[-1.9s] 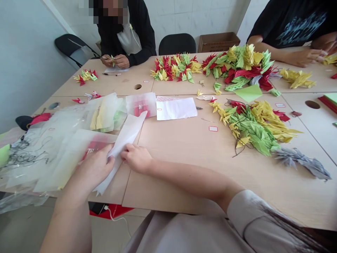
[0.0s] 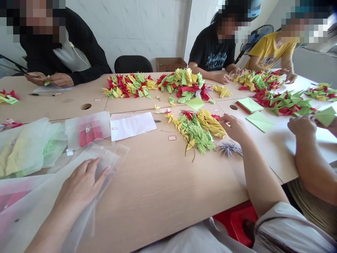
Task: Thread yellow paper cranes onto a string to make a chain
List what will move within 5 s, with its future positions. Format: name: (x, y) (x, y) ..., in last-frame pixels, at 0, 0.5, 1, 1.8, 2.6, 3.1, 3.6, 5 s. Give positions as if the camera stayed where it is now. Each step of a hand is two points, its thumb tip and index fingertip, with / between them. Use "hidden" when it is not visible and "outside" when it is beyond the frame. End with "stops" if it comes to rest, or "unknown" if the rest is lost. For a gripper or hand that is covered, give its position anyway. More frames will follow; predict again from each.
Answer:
translucent plastic bag: (61, 198) (61, 198) (44, 208) stops
string of yellow paper cranes: (212, 122) (213, 113) (204, 95) (170, 150) (169, 151) (165, 155) stops
left hand: (106, 169)/(107, 162) (116, 165)/(111, 154) (156, 147)/(151, 129) (100, 162)/(100, 153) (143, 155)/(142, 157) (157, 160)/(159, 159) (150, 171)/(147, 141) (159, 159)/(160, 152)
right hand: (219, 121)/(217, 121) (217, 113)/(220, 112) (216, 90)/(211, 91) (185, 155)/(177, 143) (179, 150)/(175, 146) (174, 155)/(170, 151) (174, 155)/(170, 150) (171, 159)/(165, 152)

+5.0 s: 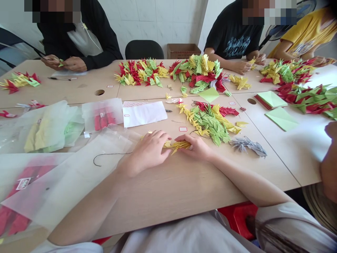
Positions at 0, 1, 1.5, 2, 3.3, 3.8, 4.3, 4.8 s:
string of yellow paper cranes: (176, 145) (177, 144) (175, 146) (172, 147) (166, 124) (163, 129) (152, 142) (153, 141)
left hand: (170, 148)/(171, 141) (170, 146)/(170, 144) (171, 147)/(167, 149) (169, 145)/(165, 148) (139, 118)/(138, 121) (137, 134)/(134, 133) (143, 145)/(139, 146) (141, 145)/(139, 146)
right hand: (181, 149)/(176, 142) (181, 147)/(181, 138) (182, 148)/(182, 137) (185, 142)/(184, 135) (192, 138)/(182, 125) (202, 129)/(199, 123) (155, 150)/(149, 138) (173, 139)/(168, 137)

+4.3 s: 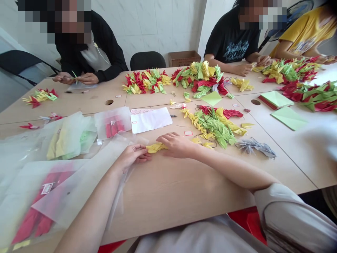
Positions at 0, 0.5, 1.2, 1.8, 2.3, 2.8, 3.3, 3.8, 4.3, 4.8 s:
string of yellow paper cranes: (160, 147) (161, 146) (166, 143) (172, 140) (176, 139) (182, 139) (182, 136) (180, 137) (182, 141) (170, 143)
left hand: (151, 150)/(148, 151) (150, 150)/(148, 151) (148, 146)/(147, 149) (166, 146)/(166, 137) (160, 147)/(157, 135) (181, 141)/(183, 140) (169, 145)/(167, 130) (149, 144)/(149, 144) (158, 140)/(156, 144) (164, 143)/(165, 141)
right hand: (163, 154)/(157, 143) (180, 143)/(175, 141) (169, 145)/(163, 139) (174, 145)/(174, 134) (182, 136)/(177, 127) (189, 139)/(184, 137) (199, 131)/(195, 128) (206, 134)/(201, 131) (202, 121)/(196, 116) (171, 146)/(167, 131)

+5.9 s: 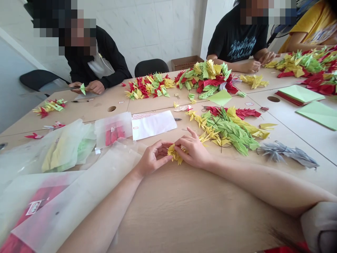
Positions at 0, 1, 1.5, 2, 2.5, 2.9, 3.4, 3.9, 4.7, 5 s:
string of yellow paper cranes: (176, 154) (188, 155) (191, 157) (192, 157) (189, 163) (186, 165) stops
left hand: (173, 157)/(173, 146) (176, 154)/(176, 150) (181, 155)/(181, 148) (184, 157)/(181, 153) (180, 158)/(180, 153) (177, 160)/(181, 155) (177, 160)/(180, 156) (178, 163)/(182, 157) (179, 164)/(181, 159) (175, 159)/(177, 154)
right hand: (176, 148)/(176, 149) (188, 127)/(184, 129) (194, 129)/(189, 129) (195, 133)/(192, 131) (179, 140)/(179, 137) (180, 148)/(181, 146) (178, 152)/(179, 151) (177, 149)/(177, 147) (177, 153)/(175, 152) (180, 144)/(179, 143)

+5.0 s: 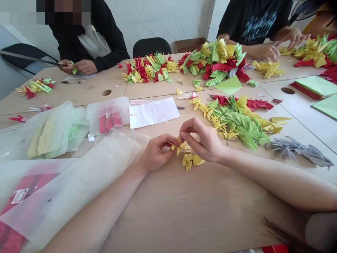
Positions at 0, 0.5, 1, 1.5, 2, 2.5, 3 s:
string of yellow paper cranes: (190, 158) (188, 156) (181, 150) (180, 155) (179, 157) (181, 159) (187, 154)
left hand: (177, 150)/(179, 146) (170, 141)/(172, 137) (172, 140)/(171, 136) (178, 151)/(181, 148) (179, 154)/(180, 153) (176, 158)/(180, 157) (180, 149)/(178, 151)
right hand: (184, 134)/(183, 134) (180, 142)/(179, 145) (178, 158)/(178, 160) (182, 133)/(180, 131) (181, 136)/(180, 137) (179, 138)/(179, 137) (192, 115)/(188, 116)

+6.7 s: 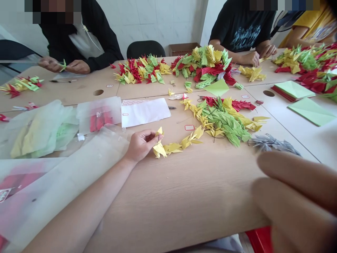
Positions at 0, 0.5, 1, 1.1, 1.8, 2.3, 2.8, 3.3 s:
string of yellow paper cranes: (179, 145) (178, 146) (172, 147) (170, 146) (175, 143) (177, 136) (172, 137) (174, 138)
left hand: (163, 137)/(161, 139) (163, 138)/(161, 140) (161, 136)/(160, 138) (161, 136)/(160, 137) (163, 138)/(163, 139) (163, 140)/(163, 140) (157, 136)/(161, 129) (163, 139)/(161, 141)

